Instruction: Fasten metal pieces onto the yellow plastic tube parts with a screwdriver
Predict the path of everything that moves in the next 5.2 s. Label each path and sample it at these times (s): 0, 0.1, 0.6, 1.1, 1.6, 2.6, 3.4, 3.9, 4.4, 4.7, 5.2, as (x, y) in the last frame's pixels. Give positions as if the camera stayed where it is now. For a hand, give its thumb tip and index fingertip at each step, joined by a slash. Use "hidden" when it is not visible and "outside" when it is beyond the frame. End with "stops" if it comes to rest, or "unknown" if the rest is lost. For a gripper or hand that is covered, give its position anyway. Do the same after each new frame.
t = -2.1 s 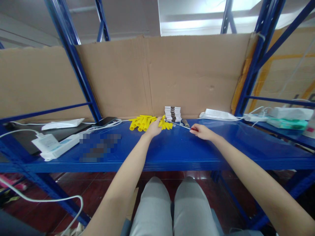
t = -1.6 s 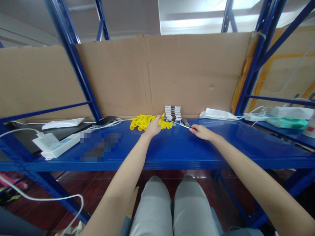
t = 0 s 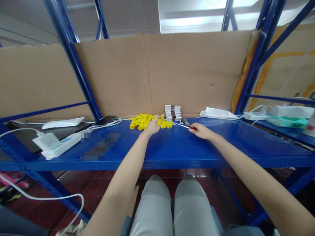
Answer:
yellow T-shaped plastic tube handle: (157, 123) (157, 123) (157, 124) (157, 124) (157, 124) (157, 125) (154, 127) (154, 127) (154, 127) (154, 128) (156, 130)

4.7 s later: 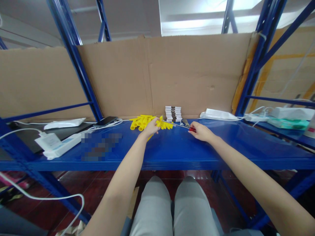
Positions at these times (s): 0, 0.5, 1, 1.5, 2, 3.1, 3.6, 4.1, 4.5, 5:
red-handled screwdriver: (184, 127) (184, 133) stops
yellow T-shaped plastic tube handle: (155, 128) (156, 131) (159, 133) (160, 135) (161, 136) (161, 134) (162, 134) (167, 129) (174, 129) (173, 130)
left hand: (159, 128)/(161, 121) (164, 128)/(164, 121) (168, 129)/(168, 122) (169, 130)/(169, 124) (170, 132)/(171, 125) (167, 126)/(167, 121) (169, 125)/(168, 122) (172, 122)/(177, 121) (177, 123)/(182, 123) (176, 124)/(181, 124)
right hand: (190, 131)/(190, 130) (190, 133)/(189, 134) (183, 130)/(181, 128) (170, 122)/(169, 123) (170, 124)/(168, 124) (183, 123)/(181, 122) (183, 123)/(181, 121) (180, 115)/(178, 120) (182, 120)/(182, 122) (182, 122)/(181, 123)

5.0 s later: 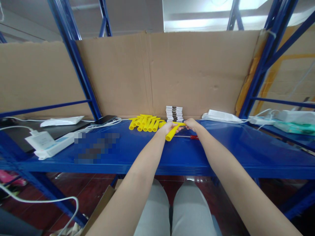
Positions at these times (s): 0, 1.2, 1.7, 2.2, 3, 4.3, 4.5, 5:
yellow T-shaped plastic tube handle: (174, 131) (173, 130) (167, 127) (164, 127) (159, 128) (155, 128) stops
flat metal blade: hidden hidden hidden hidden (178, 125) (176, 126) (182, 124) (188, 124)
left hand: (177, 125)/(182, 125) (177, 124)/(181, 124) (174, 121)/(177, 120) (169, 125)/(174, 119) (164, 128)/(169, 125) (162, 125)/(164, 123) stops
right hand: (184, 123)/(183, 124) (182, 123)/(182, 123) (178, 120)/(178, 119) (179, 118)/(175, 117) (178, 127)/(176, 127) (174, 127)/(174, 125) (179, 123)/(181, 124) (185, 122)/(188, 122)

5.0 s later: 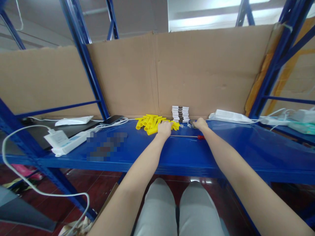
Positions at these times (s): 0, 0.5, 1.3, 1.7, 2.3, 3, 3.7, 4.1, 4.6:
yellow T-shaped plastic tube handle: (162, 128) (163, 128) (158, 129) (159, 129) (162, 128) (182, 117) (152, 122) hidden hidden
small yellow plastic cover strip: hidden hidden (179, 123) (177, 124) (177, 122) (192, 110) hidden hidden hidden
left hand: (170, 126)/(172, 124) (170, 126)/(173, 124) (164, 124)/(165, 121) (165, 123)/(167, 120) (170, 125)/(173, 119) (178, 122)/(179, 115) (157, 122)/(156, 118) (149, 112)/(145, 107) unknown

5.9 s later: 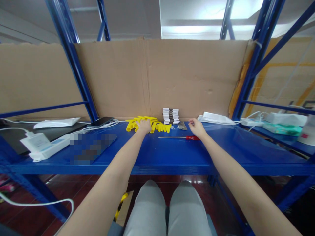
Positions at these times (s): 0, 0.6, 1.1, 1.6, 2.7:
red-handled screwdriver: (183, 138) (180, 138) (181, 137) (185, 136) (202, 131)
yellow T-shaped plastic tube handle: (144, 123) (147, 109) (155, 114) (153, 120) (161, 136)
left hand: (148, 126)/(149, 122) (145, 119)/(145, 108) (151, 124)/(152, 111) (151, 124)/(151, 118) (161, 138)/(162, 135)
right hand: (189, 123)/(187, 122) (178, 137)/(180, 137) (180, 139)/(183, 139) (186, 137)/(187, 138) (202, 131)/(202, 128)

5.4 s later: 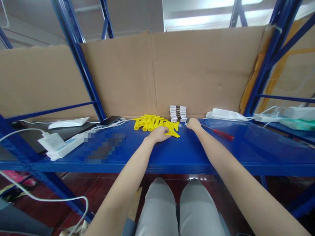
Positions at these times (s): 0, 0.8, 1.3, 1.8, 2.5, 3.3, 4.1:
flat metal blade: hidden (191, 123) (195, 111) (173, 124) (173, 129) (175, 129) (179, 129)
left hand: (171, 136)/(170, 133) (170, 136)/(170, 133) (170, 136)/(170, 132) (168, 136)/(170, 128) (167, 134)/(172, 128) (168, 135)/(173, 128) (168, 136)/(175, 129)

